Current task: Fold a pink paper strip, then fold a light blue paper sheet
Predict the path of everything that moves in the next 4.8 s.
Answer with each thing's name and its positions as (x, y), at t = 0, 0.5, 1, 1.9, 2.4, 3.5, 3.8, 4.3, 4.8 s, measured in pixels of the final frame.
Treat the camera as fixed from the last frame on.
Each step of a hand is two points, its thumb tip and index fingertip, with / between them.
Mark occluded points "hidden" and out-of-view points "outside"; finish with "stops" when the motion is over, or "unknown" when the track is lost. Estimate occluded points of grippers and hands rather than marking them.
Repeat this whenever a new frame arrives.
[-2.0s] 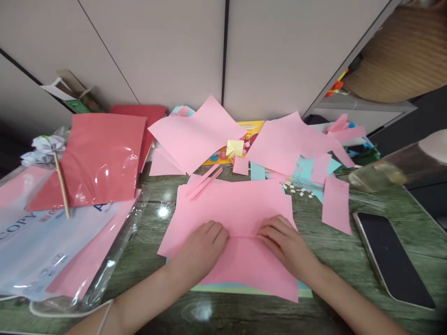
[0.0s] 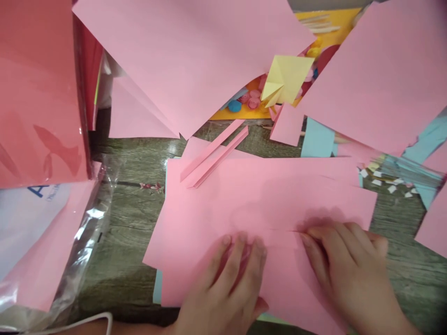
left hand: (261, 295)/(262, 252) (262, 293)/(261, 250) (261, 294)/(261, 251) (261, 293)/(263, 250) (263, 297)/(266, 251) (273, 289)/(274, 243) (280, 295)/(277, 243) (278, 295)/(277, 244) (276, 291)/(277, 244)
right hand: (305, 238)/(308, 240) (305, 236)/(308, 240) (304, 235)/(308, 240) (303, 234)/(308, 240) (304, 234)/(309, 241) (312, 230)/(312, 237) (330, 272)/(330, 251) (302, 285)/(290, 246) (342, 293)/(325, 250)

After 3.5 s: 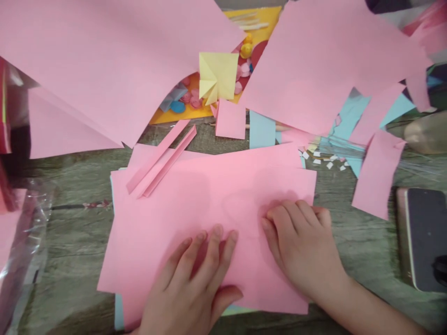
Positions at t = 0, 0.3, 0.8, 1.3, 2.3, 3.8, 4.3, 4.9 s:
pink paper strip: (241, 227) (240, 231) (242, 236) (244, 231) (231, 238) (239, 279) (240, 334) (243, 311)
left hand: (238, 282)/(235, 237) (243, 286)/(236, 236) (242, 286)/(236, 237) (241, 283)/(236, 237) (211, 293)/(192, 246) (227, 288)/(225, 283) (194, 326)/outside (176, 299)/(165, 324)
right hand: (266, 217)/(269, 223) (275, 254)/(275, 234) (263, 270)/(248, 236) (297, 269)/(280, 233) (289, 266)/(276, 234) (256, 292)/(251, 286) (281, 310)/(285, 328) (308, 286)/(314, 291)

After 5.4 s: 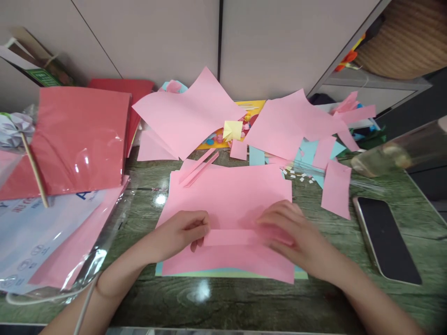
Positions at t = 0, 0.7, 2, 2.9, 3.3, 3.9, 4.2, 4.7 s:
pink paper strip: (237, 237) (230, 245) (238, 236) (234, 224) (235, 223) (233, 224) stops
left hand: (210, 226)/(200, 239) (217, 233)/(207, 245) (236, 247)/(241, 228) (219, 239)/(227, 235) (220, 233)/(223, 239) (233, 264)/(243, 247) (243, 274)/(245, 241) (245, 284)/(245, 244)
right hand: (267, 238)/(260, 225) (247, 259)/(235, 239) (255, 250)/(238, 251) (257, 237)/(244, 225) (255, 227)/(257, 229) (255, 225)/(258, 228) (255, 226)/(258, 228) (260, 224)/(260, 226)

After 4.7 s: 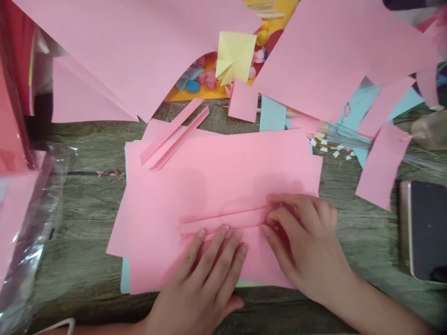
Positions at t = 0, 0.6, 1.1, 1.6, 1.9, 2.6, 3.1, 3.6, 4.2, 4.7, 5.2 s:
left hand: (243, 298)/(245, 248) (242, 299)/(246, 247) (250, 295)/(247, 244) (254, 280)/(251, 238) (255, 282)/(250, 239) (257, 279)/(249, 238) stops
right hand: (269, 225)/(269, 225) (267, 224)/(269, 222) (268, 222)/(267, 217) (276, 219)/(275, 217) (293, 248)/(281, 242) (254, 272)/(251, 242) (255, 270)/(250, 239) (254, 270)/(250, 239) (270, 262)/(266, 235) (260, 261)/(256, 234) (255, 261)/(256, 233)

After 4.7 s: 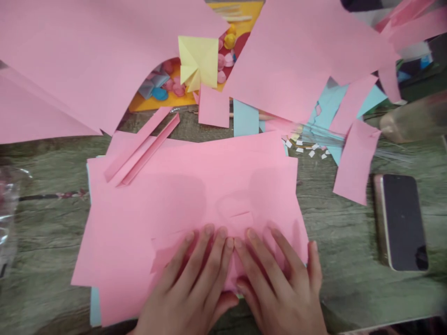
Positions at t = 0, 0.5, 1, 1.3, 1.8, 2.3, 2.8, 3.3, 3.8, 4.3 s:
left hand: (238, 293)/(230, 245) (218, 303)/(212, 252) (204, 304)/(205, 251) (196, 303)/(201, 250) (156, 283)/(170, 266) (159, 261)/(161, 267) (153, 256)/(151, 261) (156, 319)/(174, 277) (184, 303)/(180, 266) (194, 303)/(182, 264)
right hand: (239, 275)/(236, 244) (237, 273)/(235, 244) (237, 273)/(234, 244) (239, 273)/(237, 243) (237, 274)/(235, 244) (223, 285)/(221, 248) (223, 281)/(220, 247) (223, 275)/(220, 247) (221, 278)/(222, 245) (221, 281)/(225, 244)

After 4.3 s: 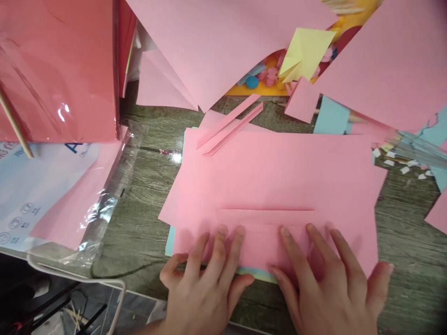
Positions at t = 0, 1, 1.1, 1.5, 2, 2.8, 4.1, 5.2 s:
pink paper strip: (266, 220) (268, 220) (267, 221) (267, 220) (266, 220) (270, 255) (285, 222) (283, 219)
left hand: (247, 268)/(242, 232) (250, 281)/(242, 235) (247, 280)/(238, 236) (260, 282)/(255, 233) (250, 267)/(259, 232) (258, 252)/(263, 215) (246, 231)/(255, 224) (246, 222)/(246, 229)
right hand: (274, 260)/(286, 229) (305, 265)/(320, 234) (305, 265)/(321, 236) (297, 262)/(321, 236) (295, 268)/(292, 236) (299, 293)/(281, 278) (324, 248)/(318, 230) (320, 244)/(310, 227)

